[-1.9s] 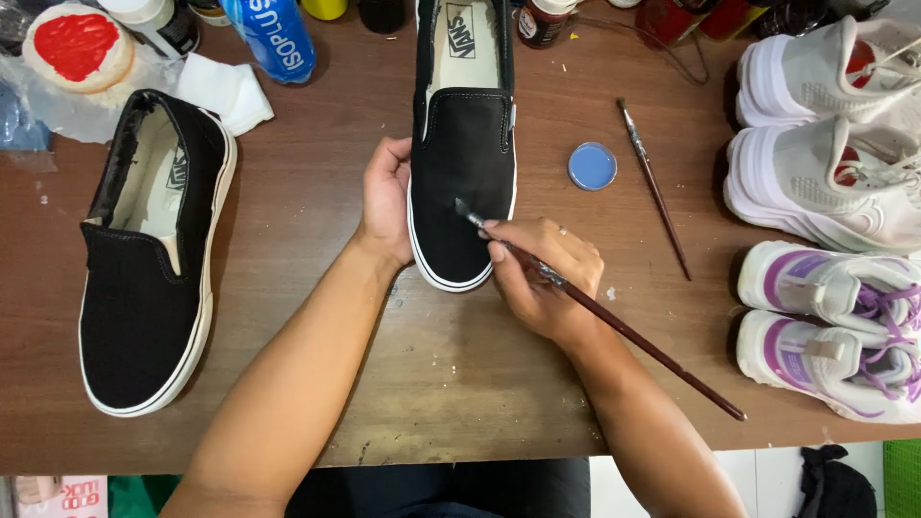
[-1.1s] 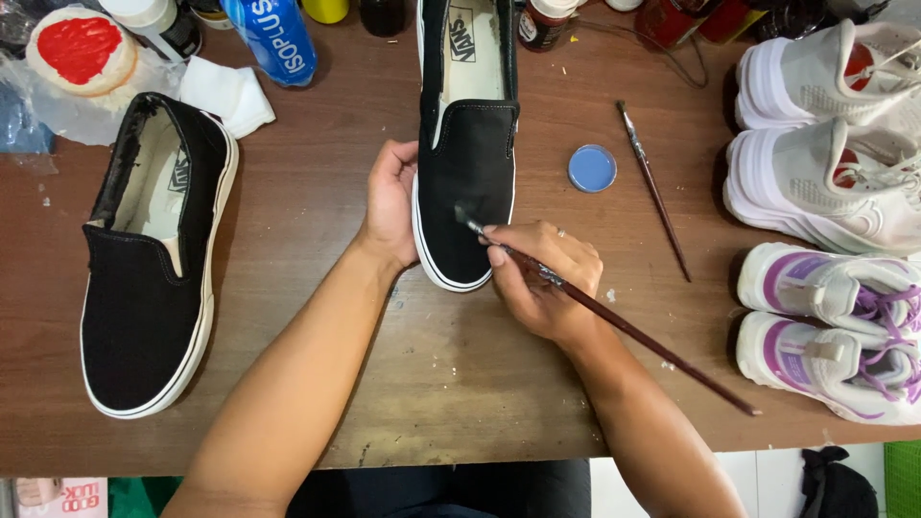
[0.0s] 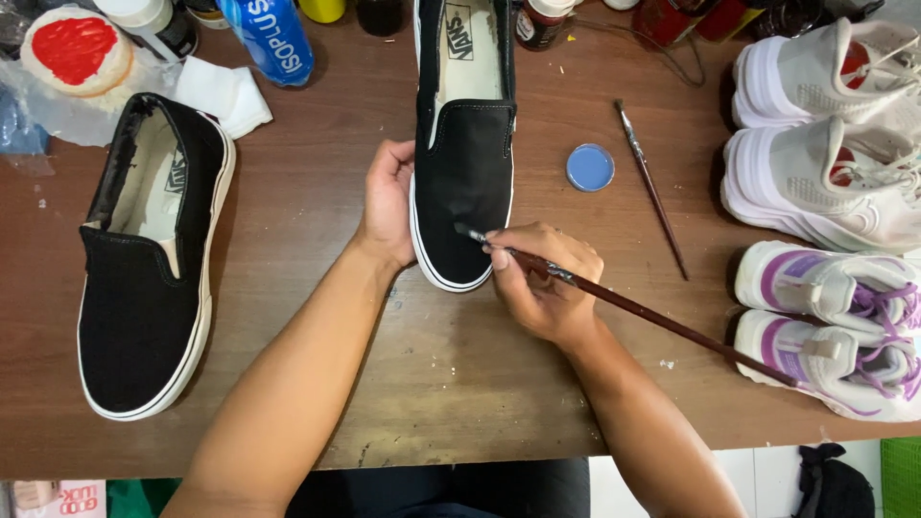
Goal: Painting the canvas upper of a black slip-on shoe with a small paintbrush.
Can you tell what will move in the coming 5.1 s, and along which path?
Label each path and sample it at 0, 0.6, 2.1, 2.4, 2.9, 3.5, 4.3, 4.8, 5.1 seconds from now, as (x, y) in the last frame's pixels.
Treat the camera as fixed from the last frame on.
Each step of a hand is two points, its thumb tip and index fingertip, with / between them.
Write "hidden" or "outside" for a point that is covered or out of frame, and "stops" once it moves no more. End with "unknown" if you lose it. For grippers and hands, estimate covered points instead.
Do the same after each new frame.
long red-handled paintbrush: (622, 302) (615, 296) (629, 280) (618, 292) (621, 286) (640, 273) (641, 297) (629, 298) (610, 302)
left hand: (417, 145)/(443, 147) (422, 146)/(447, 149) (425, 144)/(452, 147) (427, 147)/(452, 152) (425, 147)/(451, 149) (426, 150)/(452, 152) (425, 150)/(453, 149) (425, 149)/(456, 141) (427, 146)/(457, 131)

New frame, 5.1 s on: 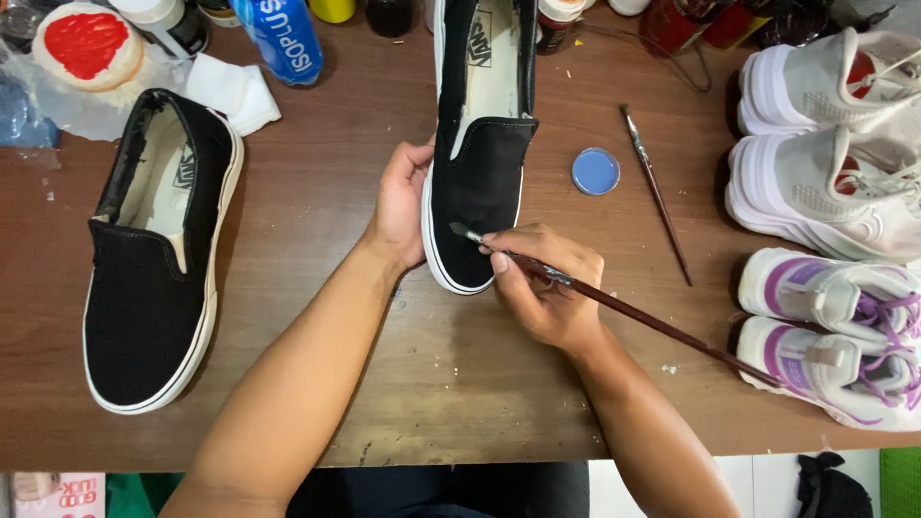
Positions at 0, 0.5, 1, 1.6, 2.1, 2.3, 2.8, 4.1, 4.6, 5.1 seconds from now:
long red-handled paintbrush: (614, 304) (636, 309) (613, 300) (608, 302) (623, 315) (611, 307) (596, 300) (600, 308) (616, 309) (629, 311)
right hand: (494, 251)/(483, 242) (504, 248)/(495, 239) (491, 254)/(483, 246) (489, 258)/(482, 251) (503, 256)/(495, 247) (499, 254)/(492, 239) (497, 251)/(486, 240) (495, 245)/(484, 231) (504, 241)/(495, 228) (516, 247)/(505, 235)

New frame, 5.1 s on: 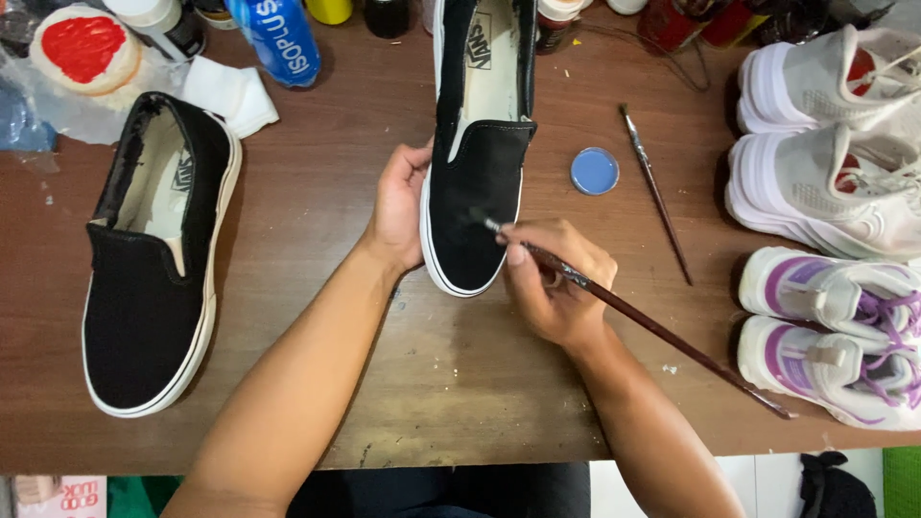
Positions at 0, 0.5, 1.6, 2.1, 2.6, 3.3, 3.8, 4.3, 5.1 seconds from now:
black Vans slip-on shoe: (481, 144) (474, 139) (479, 142) (454, 156) (512, 234) (540, 192) (557, 171) (548, 156) (458, 251)
long red-handled paintbrush: (627, 311) (642, 307) (675, 311) (660, 254) (683, 245) (706, 262) (706, 257) (690, 266) (710, 240)
left hand: (432, 151)/(462, 137) (428, 147)/(454, 156) (432, 152)/(456, 157) (411, 149)/(437, 151) (400, 145)/(452, 153) (366, 117)/(482, 151) (357, 137)/(481, 120) (363, 127)/(470, 104) (400, 101)/(493, 128)
right hand: (513, 247)/(503, 236) (524, 248)/(516, 241) (587, 232)/(583, 222) (656, 213)/(707, 159) (722, 206)/(718, 143) (777, 238)/(766, 152) (777, 229)/(770, 158) (754, 235)/(759, 172) (728, 191)/(727, 138)

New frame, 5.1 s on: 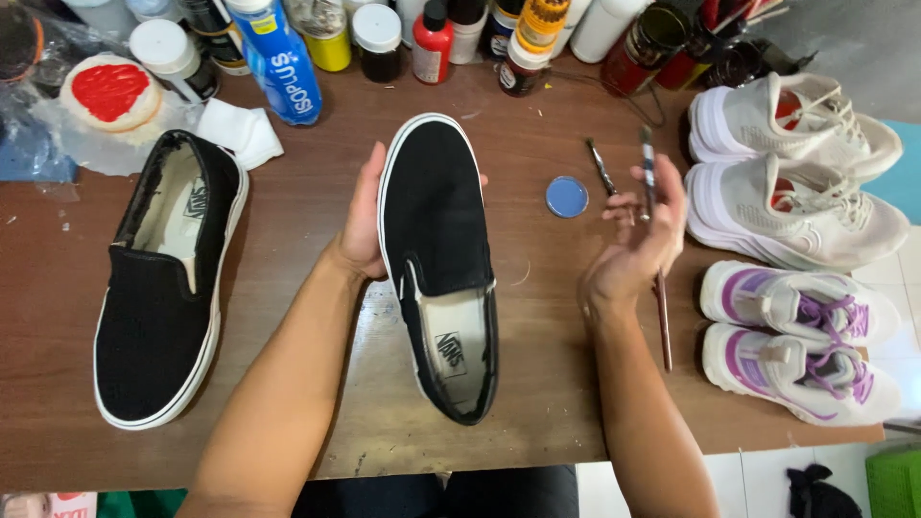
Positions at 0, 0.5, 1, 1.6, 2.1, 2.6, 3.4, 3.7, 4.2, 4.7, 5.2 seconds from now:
black Vans slip-on shoe: (439, 266) (437, 287) (418, 299) (415, 299) (408, 308) (416, 303) (423, 303) stops
long red-handled paintbrush: (656, 248) (718, 182) (702, 167) (691, 168) (691, 167) (686, 166) (684, 165) (685, 166) (683, 163) (683, 163) (711, 171)
left hand: (384, 138)/(465, 159) (418, 155)/(470, 187) (408, 173)/(454, 208) (399, 176)/(448, 190) (402, 189)/(436, 201) (420, 186)/(455, 204) (441, 183)/(468, 209) (453, 178)/(477, 214) stops
right hand: (666, 205)/(663, 161) (619, 171)/(609, 173) (614, 169)/(599, 178) (605, 170)/(592, 177) (605, 171)/(592, 178) (601, 175)/(588, 179) (599, 176)/(585, 182) (599, 176)/(586, 182) (598, 177)/(585, 183) (600, 177)/(585, 183) (622, 181)/(609, 181)

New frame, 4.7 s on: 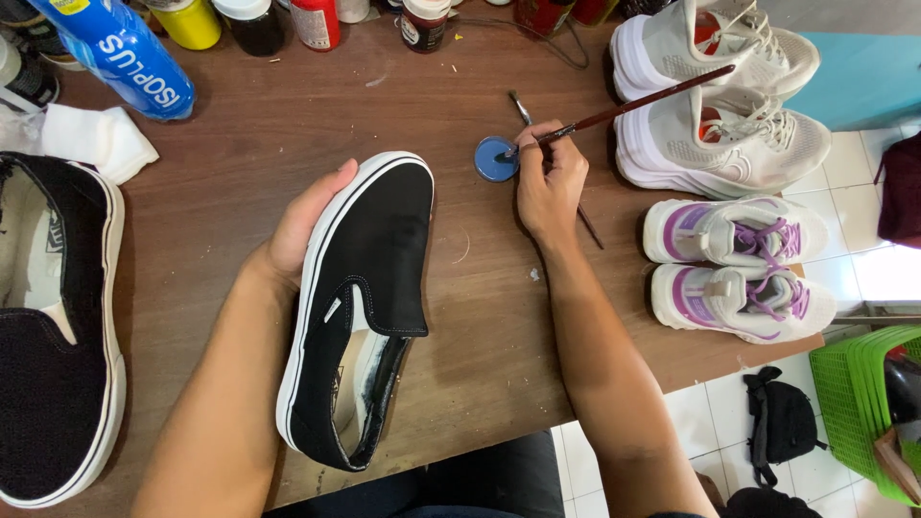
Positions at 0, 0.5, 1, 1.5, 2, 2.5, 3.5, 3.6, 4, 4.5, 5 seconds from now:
long red-handled paintbrush: (614, 111) (645, 117) (650, 117) (656, 116) (627, 225) (556, 286) (519, 282) (523, 284) (521, 282) (538, 290) (515, 285)
left hand: (357, 157)/(403, 202) (358, 156)/(404, 202) (356, 157)/(401, 202) (360, 159)/(401, 204) (315, 175)/(369, 184) (317, 190)/(369, 188) stops
right hand: (531, 137)/(517, 146) (556, 138)/(543, 140) (562, 140)/(551, 142) (564, 138)/(555, 139) (533, 178)/(528, 170) (458, 236)/(466, 225) (448, 234)/(440, 214) (444, 240)/(437, 220) (447, 234)/(440, 215) (455, 248)/(443, 227) (440, 233)/(433, 216)

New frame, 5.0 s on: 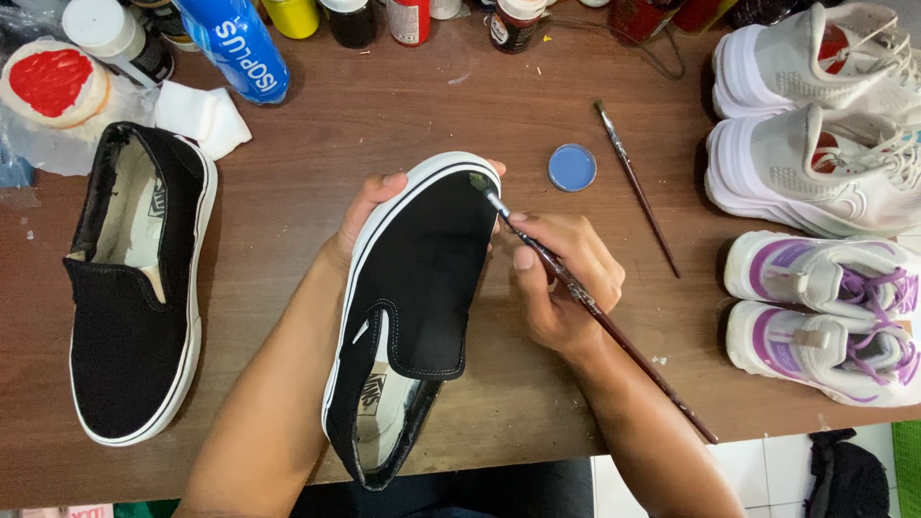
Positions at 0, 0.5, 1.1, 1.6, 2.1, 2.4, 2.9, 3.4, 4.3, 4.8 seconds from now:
long red-handled paintbrush: (593, 308) (762, 169) (725, 139) (721, 135) (717, 133) (744, 134) (758, 125) (754, 136) (785, 157) (653, 274)
left hand: (393, 187)/(442, 189) (400, 182)/(450, 194) (439, 174)/(478, 218) (439, 176)/(475, 219) (440, 175)/(477, 219) (441, 174)/(477, 220) (442, 173)/(481, 219) (443, 173)/(482, 221) (443, 173)/(482, 215) (419, 176)/(464, 205)
right hand: (519, 243)/(513, 224) (658, 148)/(649, 148) (620, 159)/(611, 160) (618, 159)/(609, 161) (616, 159)/(606, 160) (642, 149)/(633, 150) (658, 136)/(645, 153) (655, 155)/(643, 159) (672, 157)/(660, 156) (540, 221)/(559, 211)

